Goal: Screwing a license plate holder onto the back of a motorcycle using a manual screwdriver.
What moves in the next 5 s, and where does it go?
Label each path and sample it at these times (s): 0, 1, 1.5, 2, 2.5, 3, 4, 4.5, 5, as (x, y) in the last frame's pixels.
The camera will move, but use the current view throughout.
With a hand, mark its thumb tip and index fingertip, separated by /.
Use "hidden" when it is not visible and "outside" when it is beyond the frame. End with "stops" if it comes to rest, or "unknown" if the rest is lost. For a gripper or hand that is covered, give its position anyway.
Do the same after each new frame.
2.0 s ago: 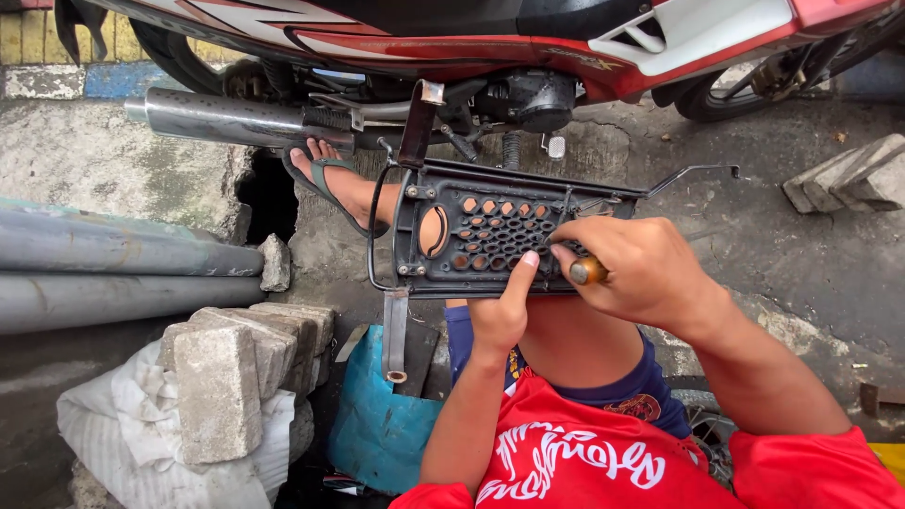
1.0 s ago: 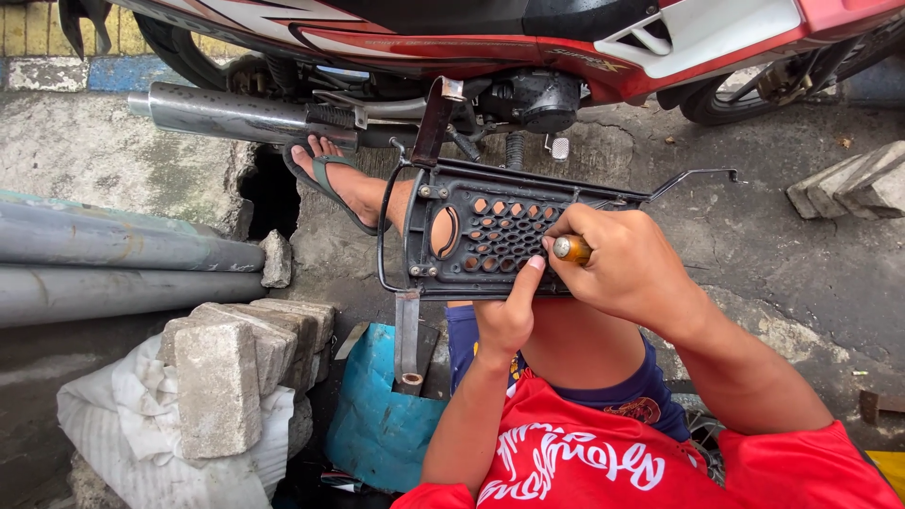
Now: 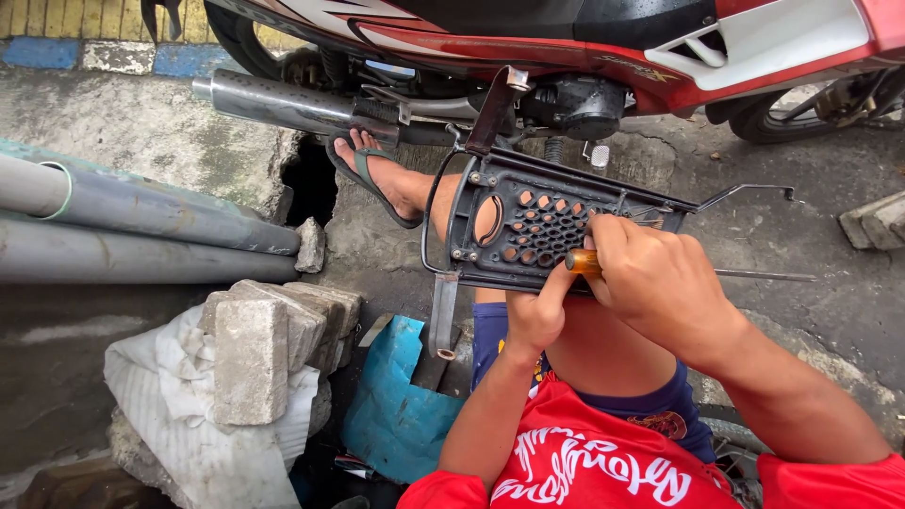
long screwdriver with amber handle: (588, 262) (580, 260) (637, 245) (612, 259) (575, 265) (589, 253) (619, 235) (600, 258) (573, 255)
left hand: (571, 262)/(561, 231) (557, 259)/(561, 239) (548, 259)/(537, 231) (546, 262)/(532, 233) (549, 262)/(543, 236) (540, 260)/(531, 229) (546, 262)/(528, 235) (545, 264)/(531, 240) (537, 260)/(529, 238)
right hand: (591, 245)/(603, 236) (606, 249)/(614, 256) (602, 238)/(601, 226) (589, 250)/(596, 239) (593, 243)/(598, 247) (583, 259)/(607, 240) (618, 231)/(633, 220) (598, 262)/(619, 244) (576, 252)/(592, 236)

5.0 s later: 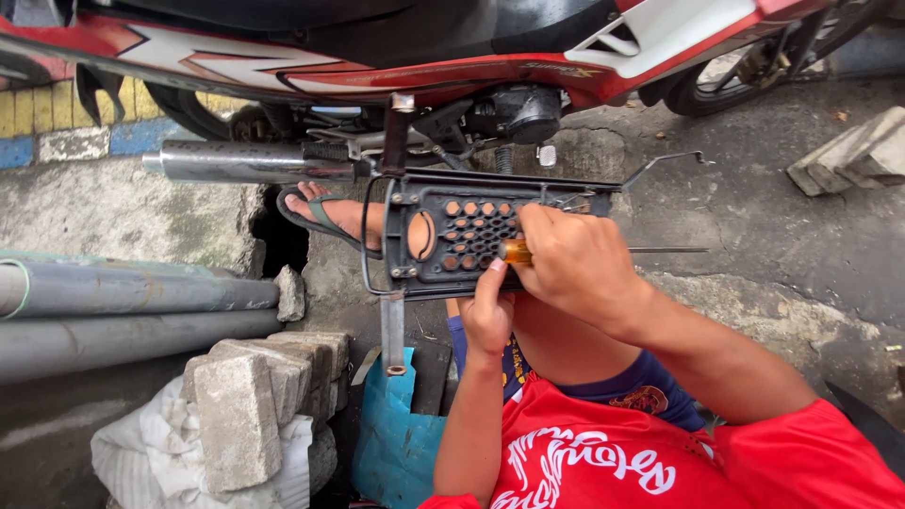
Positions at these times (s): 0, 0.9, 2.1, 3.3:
black perforated holder rack with metal brackets: (498, 236) (505, 262) (554, 323) (379, 285)
long screwdriver with amber handle: (518, 252) (546, 318) (640, 479) (757, 154)
left hand: (493, 263)/(480, 244) (507, 296)/(489, 276) (532, 360)/(522, 312) (370, 309)/(362, 285)
right hand: (520, 248)/(530, 230) (538, 306)/(550, 309) (596, 422)/(622, 430) (760, 108)/(734, 126)

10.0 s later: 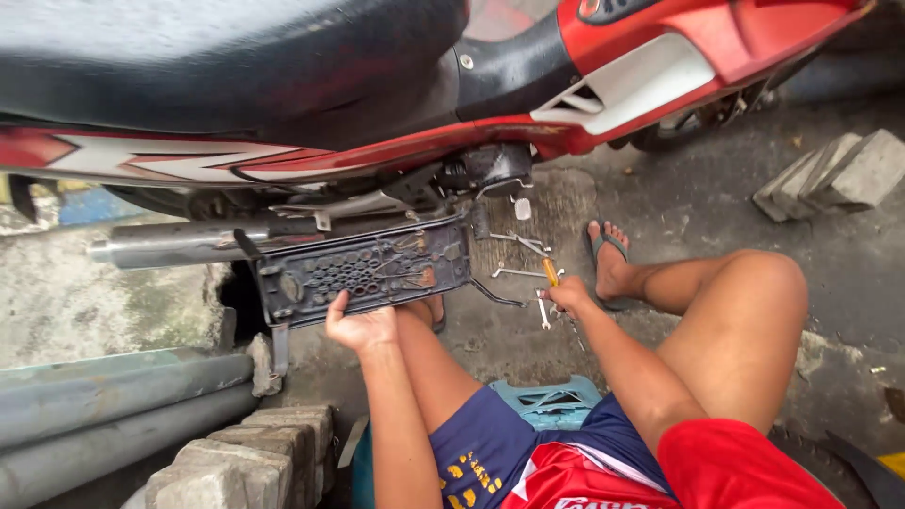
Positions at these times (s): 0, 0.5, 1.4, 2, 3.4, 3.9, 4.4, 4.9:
black perforated holder rack with metal brackets: (365, 271) (387, 276) (541, 264) (575, 267) (579, 272) (546, 288) (534, 259) (538, 251)
long screwdriver with amber handle: (553, 277) (694, 230) hidden (814, 271) (690, 296) (653, 302) (654, 245) (698, 228)
left hand: (345, 294)/(339, 274) (352, 309)/(346, 286) (437, 279)/(464, 229) (526, 276)/(542, 218) (559, 293)/(548, 251) (599, 383)/(584, 410) (586, 352)/(579, 321) (590, 299)/(599, 254)
right hand: (540, 293)/(547, 291) (649, 245)/(658, 243) outside (757, 298)/(808, 317) (666, 256)/(662, 256) (684, 284)/(635, 260) (655, 242)/(636, 230) (637, 241)/(684, 267)

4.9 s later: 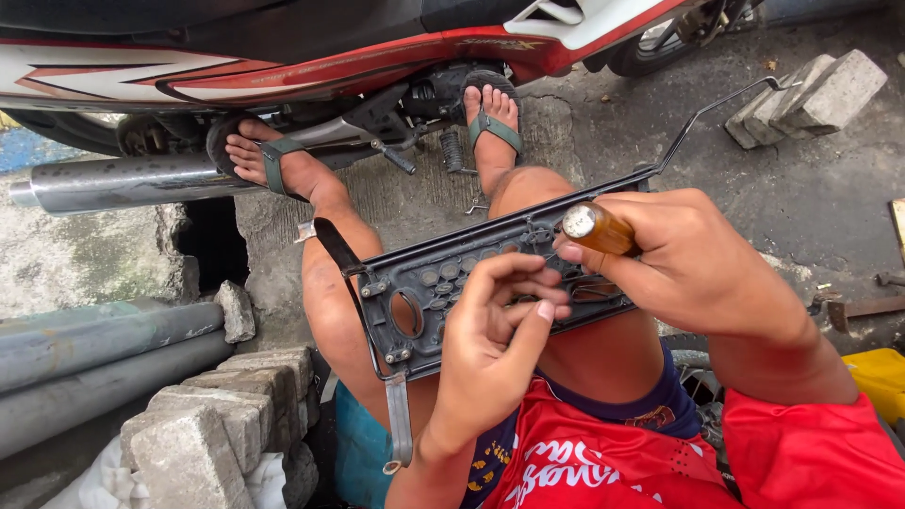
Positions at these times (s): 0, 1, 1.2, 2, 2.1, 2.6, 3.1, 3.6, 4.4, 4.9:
long screwdriver with amber handle: (602, 229) (611, 222) (600, 206) (592, 226) (591, 227) (584, 237) (602, 227) (599, 220) (587, 232) (588, 227)
left hand: (547, 301)/(543, 266) (505, 259)/(511, 236) (534, 245)/(529, 216) (540, 234)/(537, 218) (540, 234)/(538, 220) (537, 234)/(537, 219) (546, 236)/(538, 229) (545, 232)/(541, 224) (544, 237)/(537, 223) (543, 236)/(535, 228)
right hand: (566, 249)/(603, 259) (605, 223)/(576, 206) (584, 213)/(586, 198) (588, 220)/(571, 214) stops

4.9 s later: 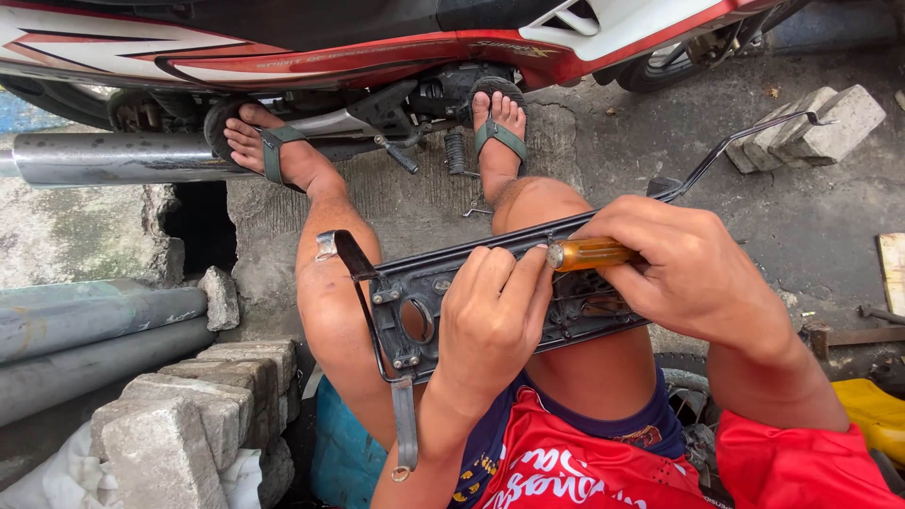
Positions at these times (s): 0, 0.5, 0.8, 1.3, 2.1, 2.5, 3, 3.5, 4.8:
long screwdriver with amber handle: (594, 253) (595, 264) (590, 269) (584, 268) (581, 264) (580, 270) (580, 262) (578, 264) (795, 265)
left hand: (549, 260)/(541, 252) (544, 261)/(541, 248) (544, 264)/(542, 249) (541, 265)/(541, 249) (541, 262)/(539, 253) (540, 263)/(541, 248) (543, 262)/(536, 270) (542, 264)/(533, 278) (541, 264)/(537, 255)
right hand: (597, 247)/(575, 240) (605, 252)/(577, 241) (611, 255)/(571, 244) (596, 259)/(577, 256) (592, 261)/(575, 250) (601, 263)/(573, 252) (591, 265)/(572, 250) (597, 264)/(577, 253) (819, 306)/(756, 196)

